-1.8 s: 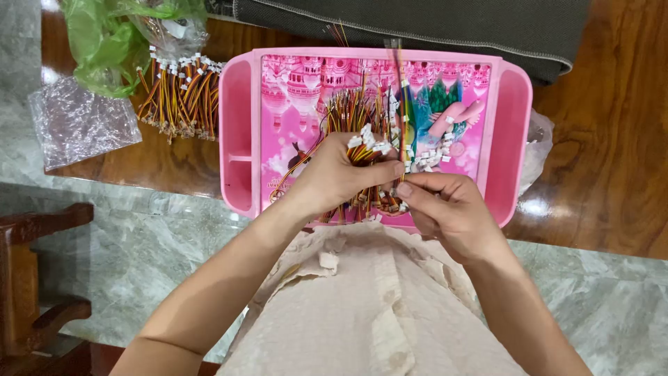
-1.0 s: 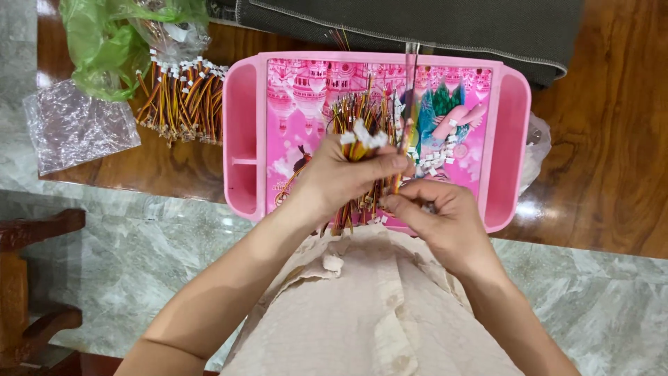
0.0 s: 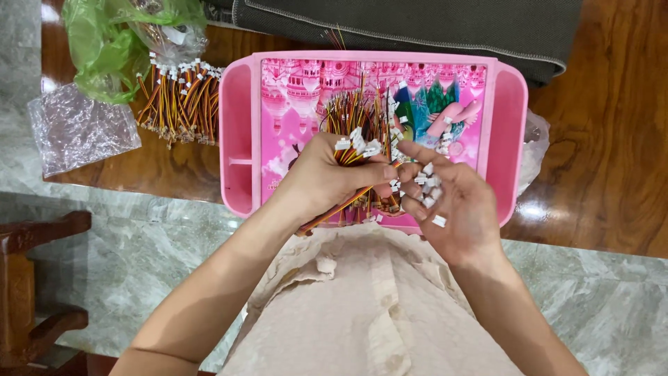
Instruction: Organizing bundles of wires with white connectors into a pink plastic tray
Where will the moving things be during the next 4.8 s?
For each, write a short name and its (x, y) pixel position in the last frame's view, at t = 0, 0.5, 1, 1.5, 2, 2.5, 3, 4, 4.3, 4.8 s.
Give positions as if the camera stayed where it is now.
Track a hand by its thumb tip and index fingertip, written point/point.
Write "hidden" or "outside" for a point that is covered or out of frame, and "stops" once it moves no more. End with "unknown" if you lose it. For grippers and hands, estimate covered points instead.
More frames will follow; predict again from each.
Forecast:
bundle of wires with white connectors: (350, 155) (360, 166) (356, 167) (356, 167) (361, 171) (367, 173) (371, 169) (367, 170) (365, 175) (344, 156)
red, yellow and black wire set: (342, 207) (345, 210) (341, 213) (343, 212) (342, 212) (344, 212) (356, 203) hidden hidden hidden
handful of small white connectors: (428, 188) (430, 203) (432, 213) (441, 220) hidden hidden hidden hidden hidden hidden
left hand: (396, 174)/(393, 168) (397, 202)/(398, 194) (394, 202)/(392, 196) (397, 205)/(396, 195) (388, 210)/(384, 208) (386, 209)/(384, 208) (383, 199)/(385, 199) (377, 180)/(382, 177) (374, 188)/(379, 183) (358, 155)/(374, 152)
right hand: (436, 167)/(404, 143) (417, 168)/(403, 167) (413, 174)/(401, 172) (417, 184)/(410, 179) (413, 195)/(409, 184) (415, 196)/(410, 183) (401, 195)/(399, 183) (395, 185)/(394, 174) (393, 188)/(393, 178) (418, 189)/(415, 190)

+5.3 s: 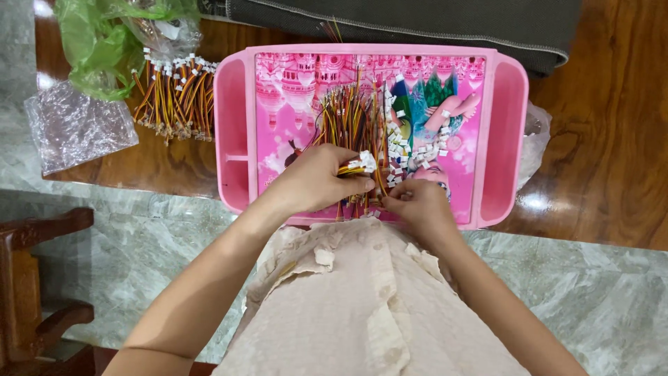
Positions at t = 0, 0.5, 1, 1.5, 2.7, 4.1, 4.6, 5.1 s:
bundle of wires with white connectors: (351, 168) (361, 167) (359, 168) (359, 133) (360, 156) (361, 168) (365, 172) (365, 173)
red, yellow and black wire set: (378, 167) (400, 164) (401, 134) (371, 196) (349, 201) (342, 218) stops
handful of small white connectors: hidden hidden hidden hidden (430, 192) (442, 224) (443, 212) (444, 200)
left hand: (370, 184)/(367, 171) (400, 185)/(396, 184) (399, 183)/(396, 183) (399, 156)/(391, 163) (401, 180)/(397, 180) (395, 198)/(394, 196) (393, 206)/(387, 203) (390, 208)/(384, 210)
right hand: (381, 203)/(389, 200) (390, 213)/(392, 212) (389, 201)/(388, 202) (399, 187)/(393, 183) (436, 148)/(417, 158) (409, 188)/(399, 174) (414, 197)/(409, 180) (407, 200)/(403, 187)

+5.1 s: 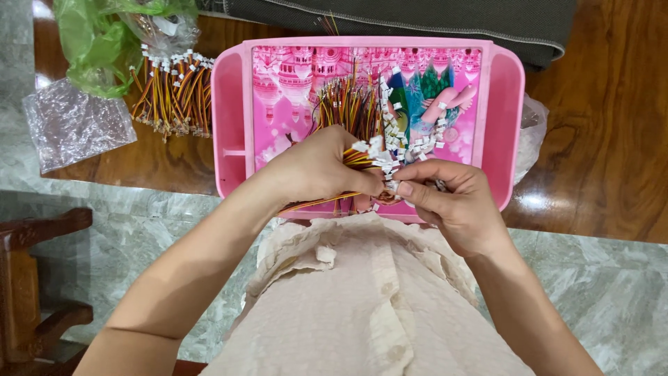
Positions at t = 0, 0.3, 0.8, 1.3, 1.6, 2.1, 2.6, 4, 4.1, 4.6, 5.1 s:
bundle of wires with white connectors: (359, 159) (367, 162) (357, 159) (354, 156) (356, 151) (358, 160) (363, 153) (349, 136) (337, 132) (364, 144) (360, 121)
red, yellow and black wire set: (332, 200) (345, 194) (353, 183) (356, 180) (355, 185) hidden hidden hidden hidden hidden hidden
red, yellow and black wire set: hidden hidden hidden hidden hidden hidden hidden (402, 148) (404, 168) (430, 106) (409, 118)
handful of small white connectors: (438, 186) (435, 185) (427, 183) (427, 179) (428, 180) (426, 177) hidden hidden hidden hidden hidden
left hand: (384, 194)/(379, 196) (378, 191)/(376, 194) (376, 177)/(369, 189) (379, 174)/(377, 183) (373, 172)/(369, 174) (378, 178)/(377, 185) (373, 174)/(375, 176) (380, 139)/(376, 152) (361, 128)/(360, 139) (413, 163)/(406, 153) (413, 134)/(403, 138)
right hand: (401, 187)/(398, 174) (398, 186)/(398, 173) (393, 178)/(391, 168) (391, 171)/(390, 160) (398, 181)/(395, 169) (393, 171)/(392, 160) (389, 170)/(388, 160) (406, 189)/(407, 200) (420, 203)/(424, 218) (400, 180)/(394, 178) (387, 193)/(387, 194)

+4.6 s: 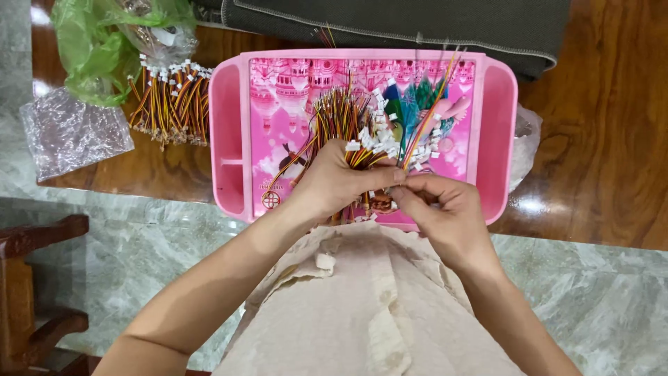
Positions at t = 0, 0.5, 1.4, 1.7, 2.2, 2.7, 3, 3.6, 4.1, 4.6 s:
bundle of wires with white connectors: (360, 157) (355, 136) (370, 157) (355, 139) (356, 160) (354, 162) (359, 165) (362, 172) stops
red, yellow and black wire set: (425, 120) (404, 132) (364, 204) (342, 196) (339, 202) (335, 206) (334, 209) (332, 214) stops
handful of small white connectors: hidden hidden hidden (429, 187) (428, 205) hidden hidden hidden hidden hidden
left hand: (408, 176)/(402, 166) (407, 149)/(398, 152) (411, 176)/(409, 177) (398, 159)/(396, 156) (391, 197)/(391, 190) (388, 200)/(389, 194) (390, 206)/(392, 198) (385, 212)/(384, 208) (379, 214)/(375, 210) (381, 216)/(371, 213)
right hand: (396, 192)/(390, 190) (383, 205)/(383, 206) (423, 153)/(419, 147) (435, 160)/(409, 144) (412, 173)/(412, 175) (403, 185)/(395, 176) (405, 190)/(402, 181) (407, 199)/(404, 184) (401, 203)/(399, 190) (399, 200)/(396, 187)

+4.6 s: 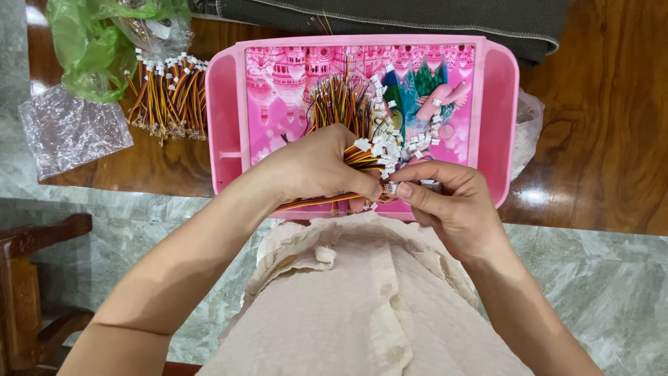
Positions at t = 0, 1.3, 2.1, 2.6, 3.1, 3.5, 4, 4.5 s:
bundle of wires with white connectors: (362, 158) (349, 150) (345, 161) (311, 96) (355, 141) (353, 144) (353, 157) (350, 159)
red, yellow and black wire set: hidden hidden (383, 137) (358, 139) (343, 192) (334, 194) (332, 200) (331, 203)
left hand: (378, 201)/(369, 198) (365, 165)/(370, 166) (384, 176)/(373, 180) (367, 90)/(368, 94) (397, 164)/(394, 170) (395, 168)/(392, 169) (394, 187)/(388, 190) (390, 192)/(384, 194)
right hand: (397, 185)/(394, 172) (396, 160)/(391, 158) (381, 192)/(384, 191) (365, 215)/(361, 207) (425, 135)/(404, 136) (412, 157)/(402, 146) (411, 173)/(401, 151) (405, 169)/(396, 161)

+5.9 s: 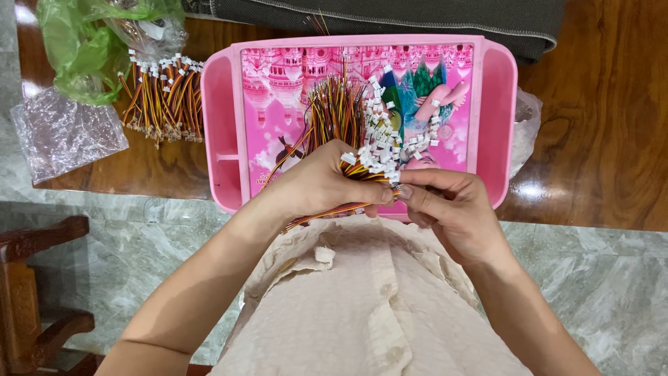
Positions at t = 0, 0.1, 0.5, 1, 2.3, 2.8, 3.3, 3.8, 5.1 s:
bundle of wires with white connectors: (360, 169) (359, 167) (359, 167) (362, 165) (359, 166) (353, 166) (336, 148) (316, 146) (333, 156)
red, yellow and black wire set: hidden hidden hidden hidden hidden hidden hidden (360, 145) (401, 139)
left hand: (390, 202)/(387, 203) (386, 205)/(384, 202) (384, 208)/(381, 202) (385, 209)/(383, 203) (369, 184)/(366, 188) (365, 185)/(363, 185) (354, 164)/(361, 161) (344, 156)/(343, 149) (375, 173)/(367, 176)
right hand: (401, 192)/(396, 176) (408, 190)/(400, 175) (406, 195)/(399, 180) (405, 195)/(400, 181) (386, 188)/(385, 174) (380, 187)/(377, 174) (385, 168)/(378, 167) (358, 190)/(364, 183) (393, 203)/(391, 207)

